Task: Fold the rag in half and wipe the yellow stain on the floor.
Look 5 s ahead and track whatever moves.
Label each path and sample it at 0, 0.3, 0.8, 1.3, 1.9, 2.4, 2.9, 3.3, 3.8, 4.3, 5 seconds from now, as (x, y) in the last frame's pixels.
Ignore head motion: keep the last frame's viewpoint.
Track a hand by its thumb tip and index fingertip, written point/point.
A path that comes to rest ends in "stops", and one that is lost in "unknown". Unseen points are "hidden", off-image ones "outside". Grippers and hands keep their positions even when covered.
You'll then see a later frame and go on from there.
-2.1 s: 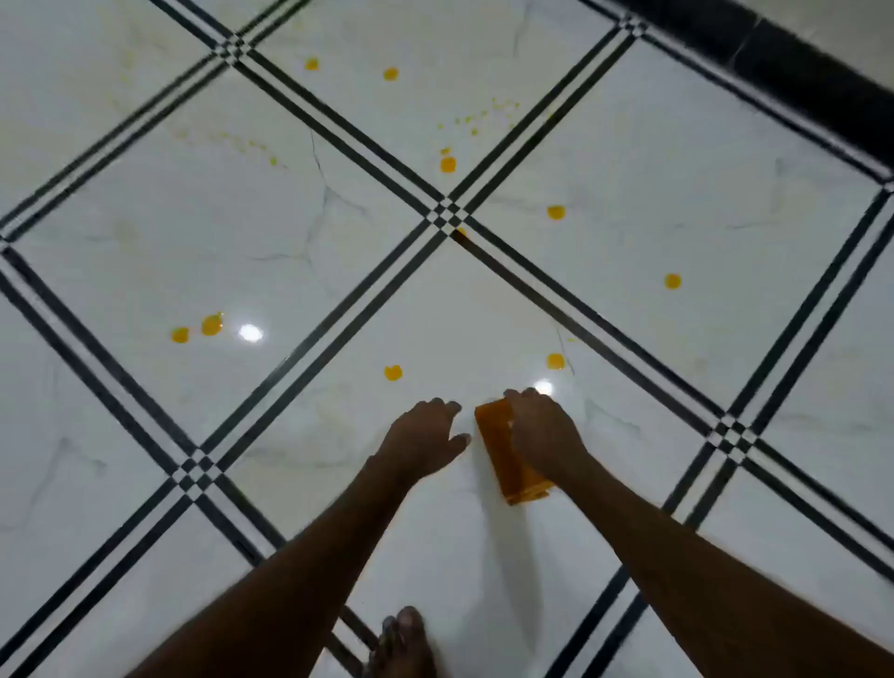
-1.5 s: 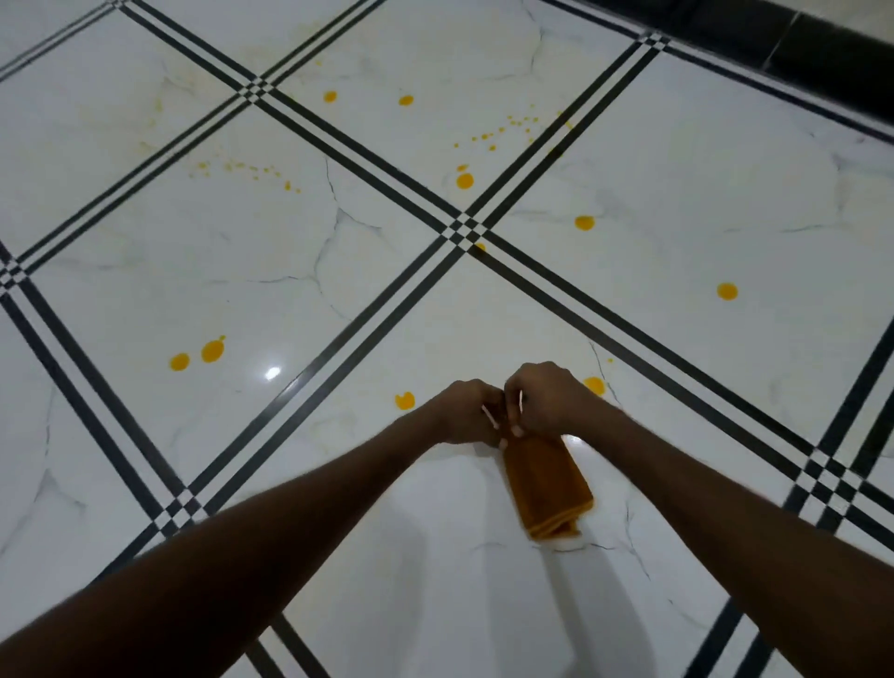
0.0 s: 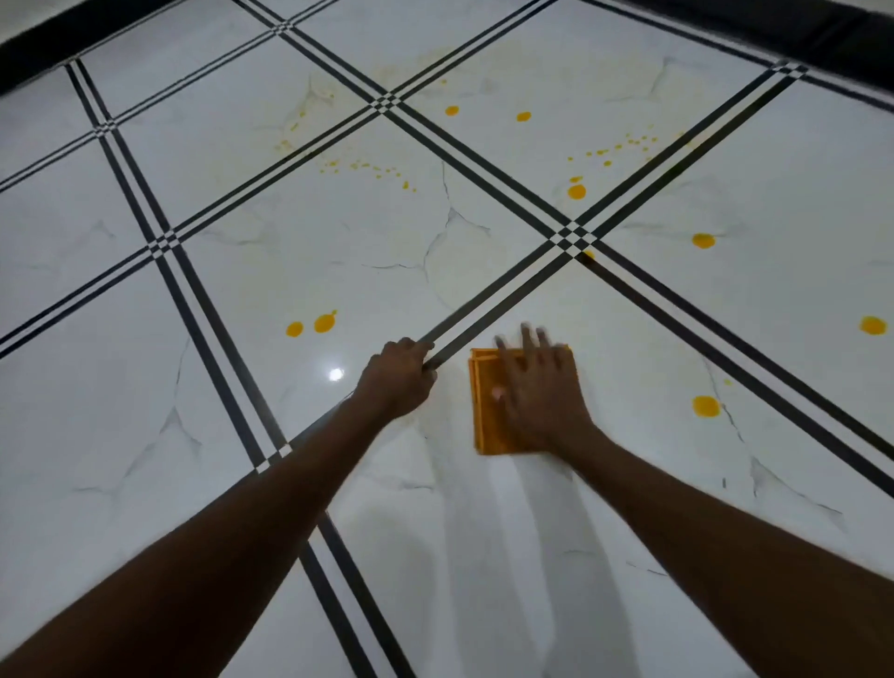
orange rag: (522, 400) (595, 378) (634, 391) (647, 430) (705, 356) (810, 388) outside (789, 361) (777, 318) (710, 266) (573, 288)
left hand: (432, 371)/(428, 347) (441, 402)/(428, 352) (488, 370)/(488, 323) (565, 356)/(537, 310) (572, 352)/(553, 307) (644, 358)/(624, 307) (656, 348)/(652, 291) (670, 334)/(647, 286) (656, 324)/(624, 275) (546, 310)/(507, 264) (509, 320)/(475, 264)
right hand: (498, 385)/(511, 343) (552, 384)/(569, 341) (590, 379)/(630, 340) (601, 414)/(648, 375) (666, 367)/(690, 317) (758, 393)/(794, 353) (859, 360)/outside (741, 362)/(769, 318) (732, 321)/(753, 282) (669, 272)/(683, 239) (537, 303)/(544, 259)

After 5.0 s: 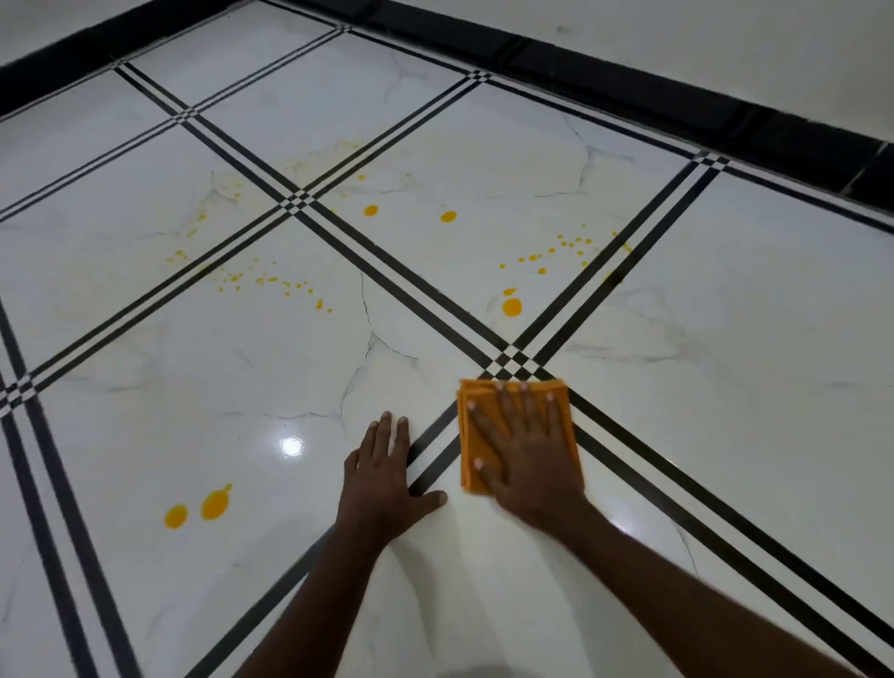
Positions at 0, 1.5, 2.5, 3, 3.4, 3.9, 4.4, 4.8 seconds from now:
orange rag: (518, 436) (583, 296) (616, 351) (540, 312) (589, 275) (612, 271) (559, 309) (585, 301)
left hand: (445, 486)/(400, 412) (437, 384)/(419, 352) (457, 370)/(449, 306) (464, 371)/(447, 297) (492, 322)/(455, 283) (493, 327)/(456, 268) (487, 323)/(458, 266) (444, 322)/(406, 285)
right hand: (479, 459)/(481, 401) (565, 328)/(551, 330) (575, 345)/(622, 316) (504, 310)/(530, 271) (556, 269)/(589, 239) (574, 262)/(608, 236) (522, 305)/(552, 265) (550, 294)/(587, 263)

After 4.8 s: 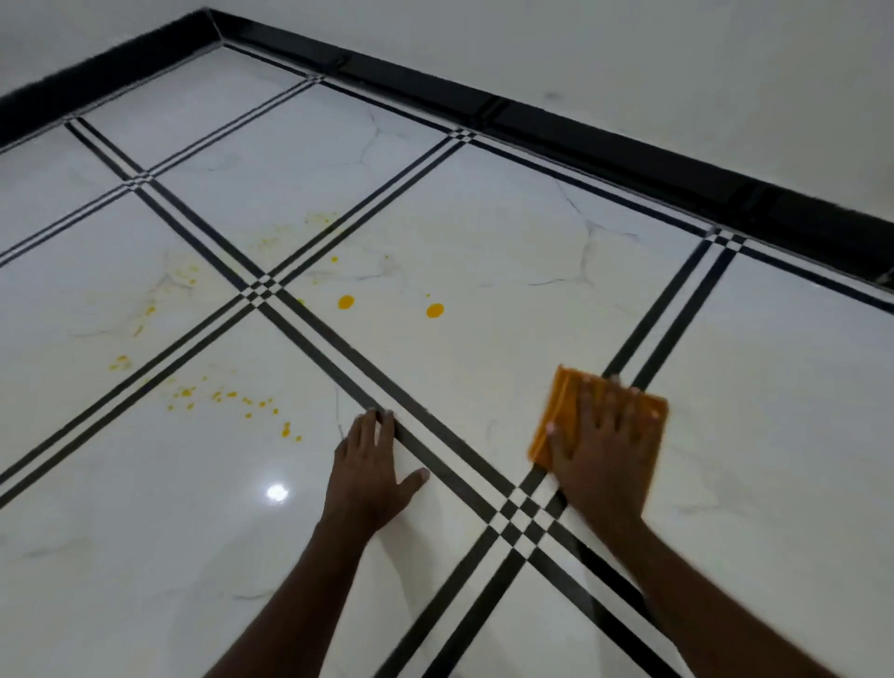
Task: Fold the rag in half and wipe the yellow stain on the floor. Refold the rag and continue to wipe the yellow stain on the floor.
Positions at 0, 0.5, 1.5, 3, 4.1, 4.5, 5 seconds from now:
orange rag: (599, 431) (525, 334) (392, 375) (170, 416) (85, 393) (185, 345) (163, 298)
left hand: (431, 464)/(385, 409) (393, 534)/(355, 426) (359, 525)/(266, 481) (128, 353)/(141, 357) (78, 326)/(78, 285) (151, 362)/(126, 292) outside/(6, 301)
right hand: (557, 422)/(597, 380) (478, 338)/(526, 305) (356, 392)/(368, 356) (166, 308)/(199, 364) (208, 327)/(232, 374) (190, 295)/(162, 315) (222, 215)/(220, 209)

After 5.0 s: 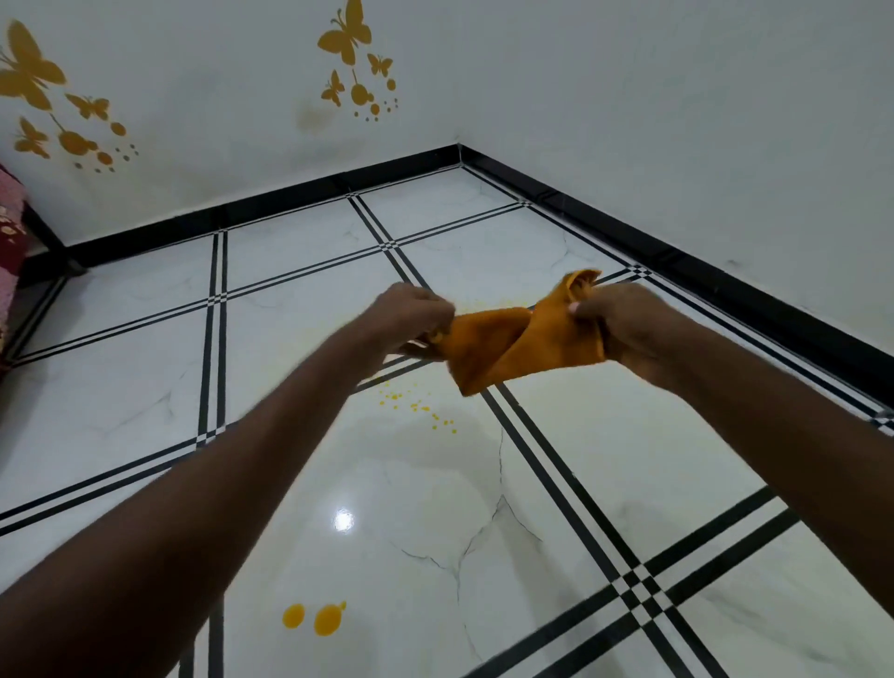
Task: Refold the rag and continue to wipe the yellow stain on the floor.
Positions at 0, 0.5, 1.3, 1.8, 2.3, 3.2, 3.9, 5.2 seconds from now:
orange rag: (524, 340) (576, 341) (483, 354) (473, 375) (407, 404) (358, 588) (345, 536) (366, 482)
left hand: (451, 322)/(455, 320) (541, 310)/(546, 311) (469, 325)/(432, 292) (423, 351)/(416, 351) (360, 412)/(365, 400) (260, 564)/(246, 518) (217, 579)/(207, 538) (238, 516)/(219, 484)
right hand: (571, 310)/(561, 305) (582, 223)/(568, 241) (523, 306)/(524, 302) (499, 337)/(512, 330) (439, 418)/(444, 406) (323, 620)/(337, 553) (313, 560)/(329, 505) (341, 501)/(353, 455)

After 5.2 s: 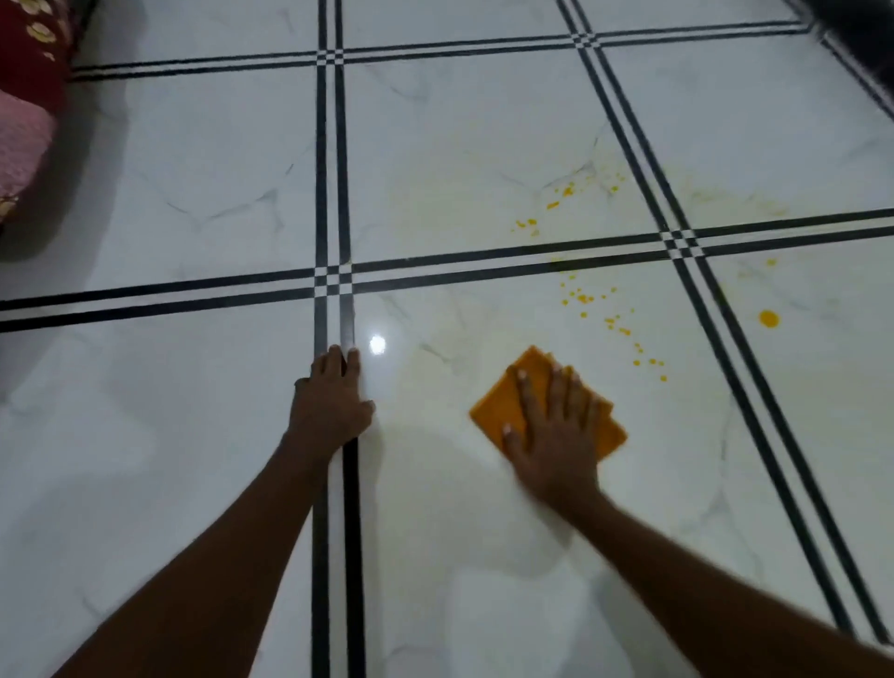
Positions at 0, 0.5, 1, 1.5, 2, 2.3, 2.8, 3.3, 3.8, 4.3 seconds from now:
orange rag: (548, 415) (641, 395) (643, 388) (595, 338) (583, 302) (599, 299) (534, 332) (556, 285) (574, 295) (596, 201)
left hand: (376, 398)/(351, 347) (455, 359)/(427, 303) (497, 351)/(472, 277) (499, 354)/(470, 281) (487, 289)/(477, 244) (476, 282)/(467, 242) (465, 275)/(439, 231) (468, 276)/(447, 238) stops
right hand: (509, 426)/(533, 371) (598, 393)/(639, 350) (602, 377)/(651, 345) (558, 335)/(589, 295) (577, 335)/(564, 285) (568, 324)/(576, 281) (502, 318)/(503, 273) (530, 265)/(541, 228) (548, 280)/(554, 255) (592, 216)/(597, 196)

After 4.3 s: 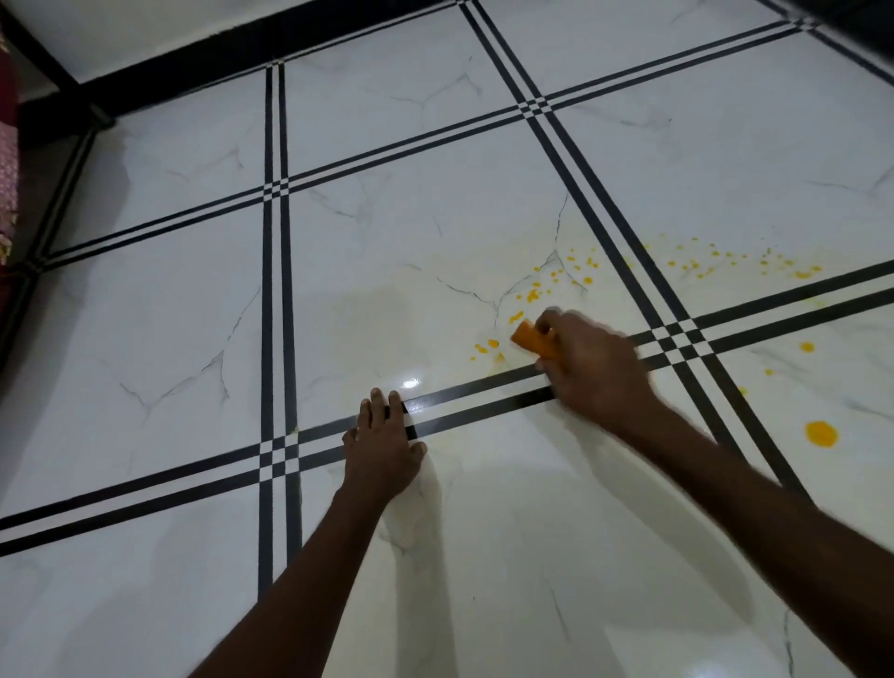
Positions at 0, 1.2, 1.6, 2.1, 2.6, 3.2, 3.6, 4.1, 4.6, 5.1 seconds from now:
orange rag: (541, 343) (550, 352) (491, 351) (626, 359) (797, 446) (770, 448) outside (893, 325) (835, 271) (765, 244)
left hand: (421, 438)/(391, 389) (435, 432)/(412, 371) (410, 440)/(379, 382) (467, 428)/(433, 370) (628, 450)/(597, 379) (649, 416)/(628, 365) (648, 386)/(623, 339) (668, 380)/(664, 288) (671, 376)/(648, 274) (672, 380)/(631, 292)
right hand: (539, 362)/(541, 337) (509, 350)/(531, 306) (453, 362)/(455, 312) (586, 346)/(610, 300) (741, 413)/(794, 375) (714, 427)/(758, 374) (872, 346)/outside (836, 291)/(890, 272) (788, 243)/(836, 225) (713, 224)/(753, 200)

